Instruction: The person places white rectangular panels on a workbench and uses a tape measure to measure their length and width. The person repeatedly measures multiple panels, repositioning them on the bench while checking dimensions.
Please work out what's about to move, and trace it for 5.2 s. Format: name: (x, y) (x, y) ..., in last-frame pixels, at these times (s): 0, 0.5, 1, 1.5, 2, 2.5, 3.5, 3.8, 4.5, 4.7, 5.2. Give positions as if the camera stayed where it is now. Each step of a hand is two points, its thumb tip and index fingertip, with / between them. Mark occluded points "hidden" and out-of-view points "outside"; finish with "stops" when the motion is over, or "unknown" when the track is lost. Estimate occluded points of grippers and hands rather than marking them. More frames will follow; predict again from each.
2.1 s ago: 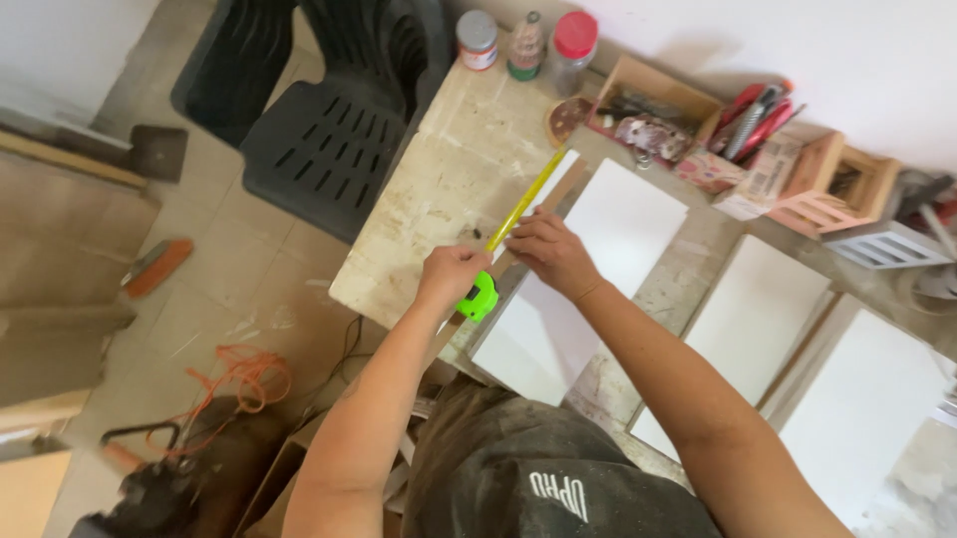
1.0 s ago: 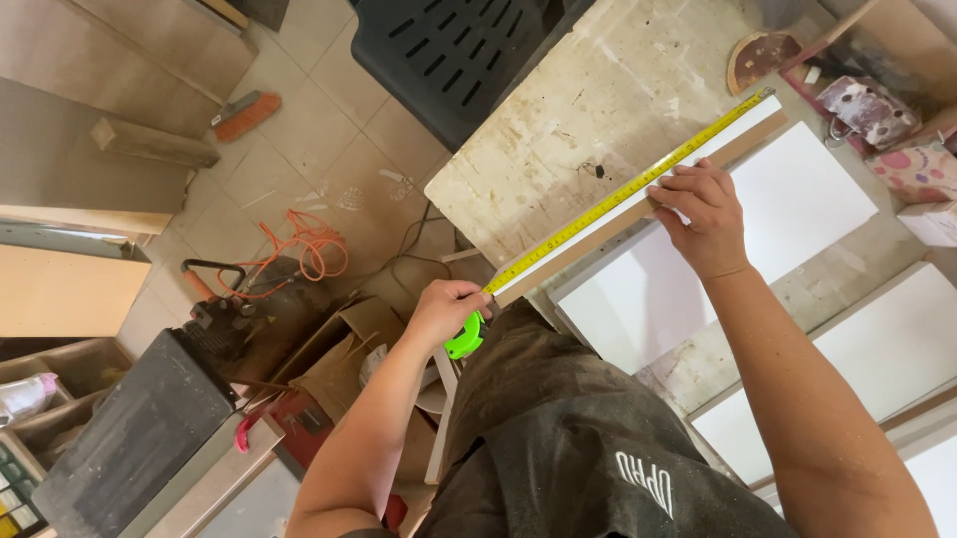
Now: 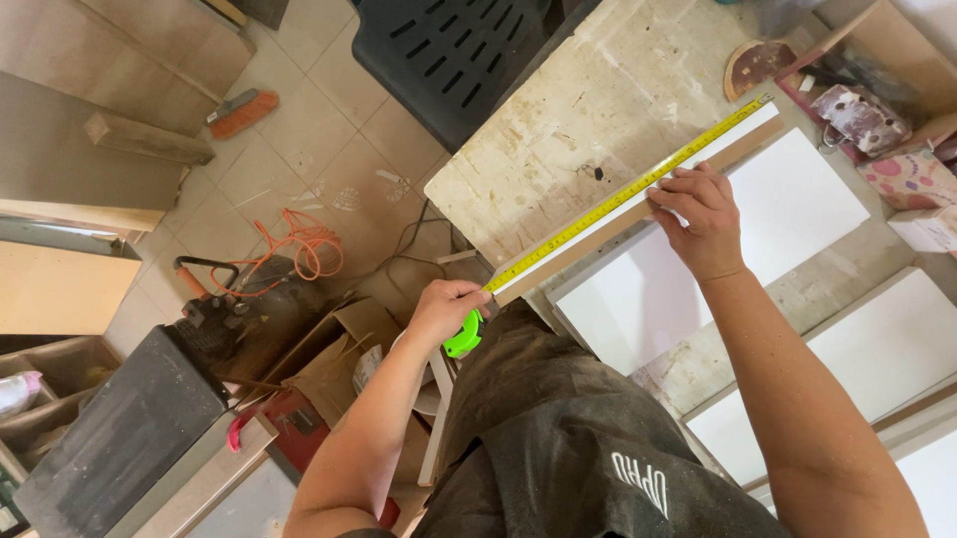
green tape measure: (462, 336) (474, 312) (465, 282) (462, 208) (446, 237) (429, 305) (520, 296) (605, 401) (564, 387) (533, 345) (572, 307)
white rectangular panel: (634, 199) (625, 201) (613, 192) (582, 154) (550, 151) stops
white rectangular panel: (641, 211) (635, 216) (628, 218) (627, 211) (610, 178) (625, 192) (690, 269) (709, 276) (709, 276) (709, 276) (699, 271)
left hand: (488, 299)/(490, 306) (498, 270)/(497, 266) (514, 257)/(510, 237) (501, 184)/(492, 172) (502, 222)/(504, 204) (484, 295)/(483, 285) (579, 296)/(556, 249) (659, 435)/(665, 277) (605, 392)/(601, 374) (580, 311)/(573, 330) (614, 271)/(603, 299)
right hand: (647, 203)/(650, 192) (644, 205)/(647, 194) (639, 210)/(644, 194) (640, 210)/(640, 187) (614, 167)/(604, 162) (667, 151)/(757, 109) (738, 275)/(745, 302) (637, 364)/(635, 343) (722, 359)/(731, 356) (786, 318)/(829, 301) (659, 343)/(700, 281)

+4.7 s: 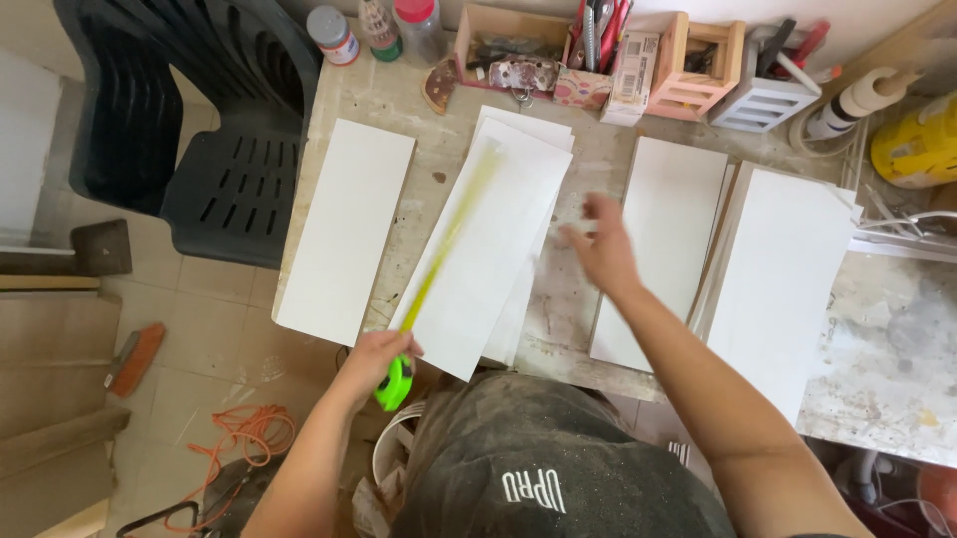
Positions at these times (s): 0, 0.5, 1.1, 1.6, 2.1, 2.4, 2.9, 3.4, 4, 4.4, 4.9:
green tape measure: (395, 384) (422, 333) (393, 414) (391, 409) (395, 397) (426, 397) (326, 377) (317, 342) (315, 374) (328, 379) (581, 360)
white rectangular panel: (481, 245) (483, 243) (480, 242) (474, 241) (484, 243) (479, 244) (345, 227) (351, 202) (345, 244) (347, 231) (365, 233)
left hand: (414, 332)/(423, 350) (432, 285)/(442, 310) (401, 363)/(413, 369) (399, 364)/(412, 363) (391, 350)/(398, 351) (416, 353)/(419, 355) (304, 339)/(315, 354) (303, 302)/(297, 317) (308, 334)/(306, 341) (341, 331)/(341, 348) (582, 357)/(572, 343)
right hand: (558, 235)/(577, 203) (506, 313)/(498, 249) (498, 318)/(503, 251) (493, 318)/(502, 251) (523, 217)/(543, 164) (510, 180)/(543, 143) (378, 148)/(392, 111) (364, 200)/(358, 156) (389, 211)/(399, 140) (431, 249)/(441, 240) (554, 369)/(561, 336)

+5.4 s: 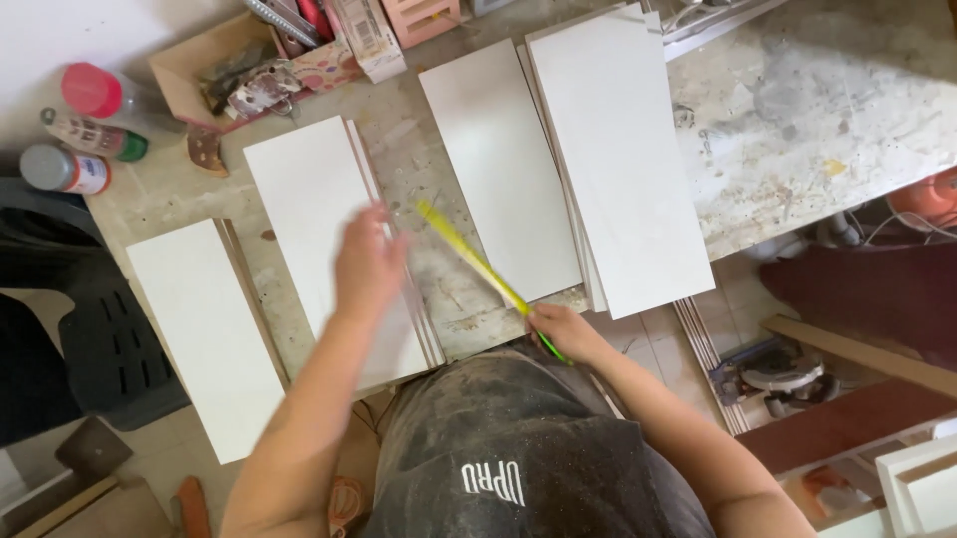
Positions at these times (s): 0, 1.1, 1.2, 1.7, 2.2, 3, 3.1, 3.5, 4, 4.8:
green tape measure: (550, 344) (565, 350) (561, 351) (555, 351) (556, 341) (573, 349) (566, 343) (530, 342) (506, 358) (550, 392)
white rectangular panel: (501, 173) (501, 173) (501, 173) (501, 173) (502, 177) (452, 205) (385, 222) (197, 345) (222, 325) (206, 328)
left hand: (414, 241)/(400, 214) (484, 313)/(509, 294) (483, 314)/(509, 294) (496, 313)/(507, 284) (510, 238)/(472, 240) (424, 276)/(414, 283) (343, 318)/(329, 313) (167, 408)/(153, 395) (194, 371)/(180, 367) (463, 263)/(464, 272)
right hand: (529, 313)/(528, 333) (550, 315)/(544, 328) (552, 317)/(544, 329) (544, 315)/(536, 326) (560, 303)/(544, 308) (568, 316)/(555, 327) (562, 309)/(549, 321) (521, 308)/(513, 318) (499, 321)/(491, 333) (543, 353)/(544, 367)

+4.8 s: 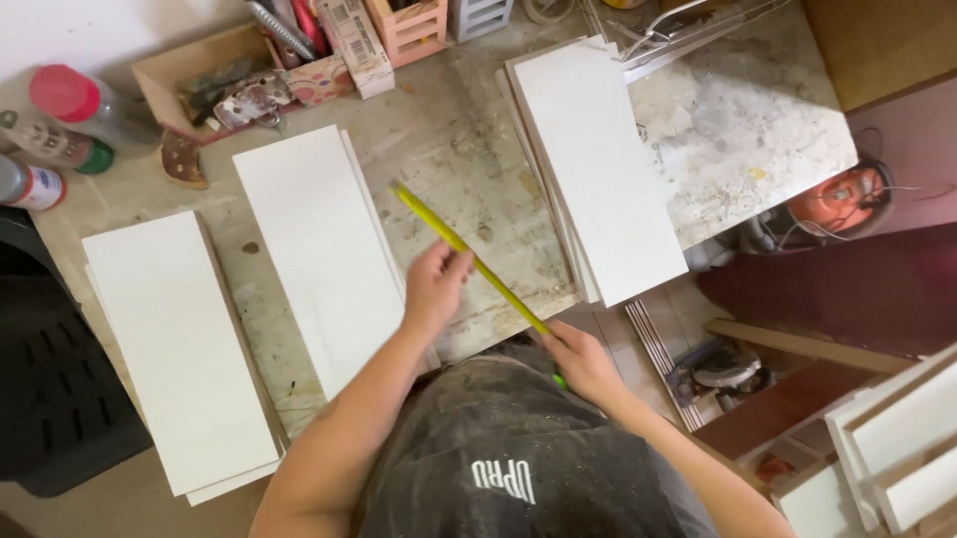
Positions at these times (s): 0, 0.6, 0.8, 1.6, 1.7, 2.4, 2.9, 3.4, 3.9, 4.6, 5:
green tape measure: (559, 374) (641, 301) (645, 311) (651, 340) (651, 339) (633, 342) (665, 336) (646, 336) (638, 348) (620, 356) (622, 356)
white rectangular panel: (601, 170) (601, 170) (601, 170) (601, 170) (601, 170) (577, 172) (455, 209) (463, 225) (473, 217) (484, 209) (505, 196)
left hand: (469, 255)/(470, 265) (582, 291)/(605, 257) (591, 291)/(607, 259) (592, 279)/(608, 254) (597, 279)/(609, 251) (563, 226)/(549, 217) (437, 285)/(426, 278) (443, 286)/(431, 280) (460, 277)/(440, 280) (464, 274)/(443, 279) (517, 257)/(499, 245)
right hand: (546, 340)/(547, 354) (631, 259)/(626, 279) (631, 269)/(625, 288) (637, 301)/(630, 317) (638, 299)/(630, 317) (620, 305)/(614, 323) (652, 295)/(643, 315) (634, 295)/(624, 312) (626, 309)/(618, 325) (610, 318)/(600, 315) (610, 318)/(604, 317)

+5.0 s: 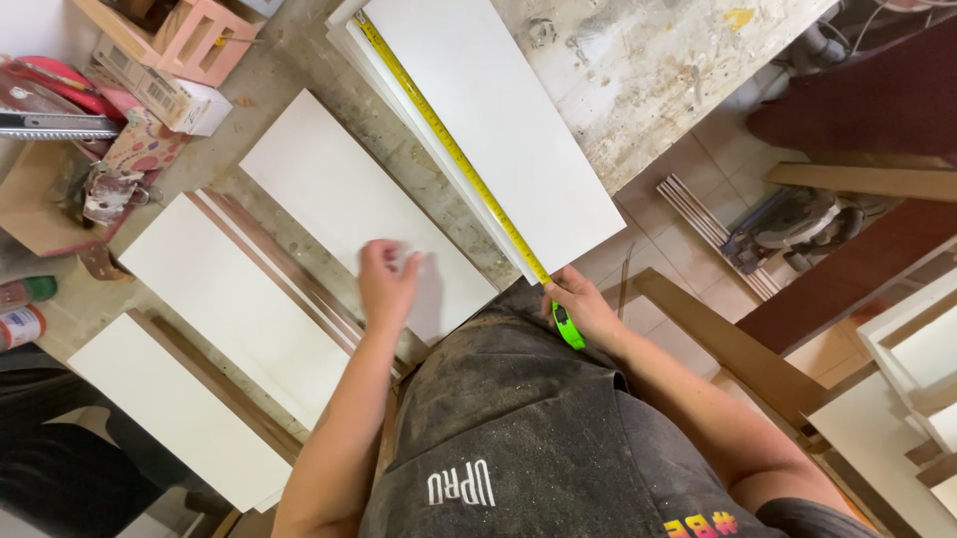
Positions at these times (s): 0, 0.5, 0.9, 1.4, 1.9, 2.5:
green tape measure: (567, 326) (605, 295) (611, 276) (574, 312) (568, 298) (559, 300)
white rectangular panel: (487, 127) (480, 122) (472, 122) (406, 173) (355, 227) (358, 219)
left hand: (420, 255)/(396, 249) (500, 233)/(474, 222) (499, 226)/(470, 213) (428, 286)/(416, 262) (398, 319)/(388, 303) (401, 312)/(390, 306)
right hand: (547, 286)/(543, 285) (616, 252)/(603, 257) (613, 236)/(603, 237) (571, 268)/(562, 275) (554, 257)/(547, 265) (547, 256)/(540, 267)

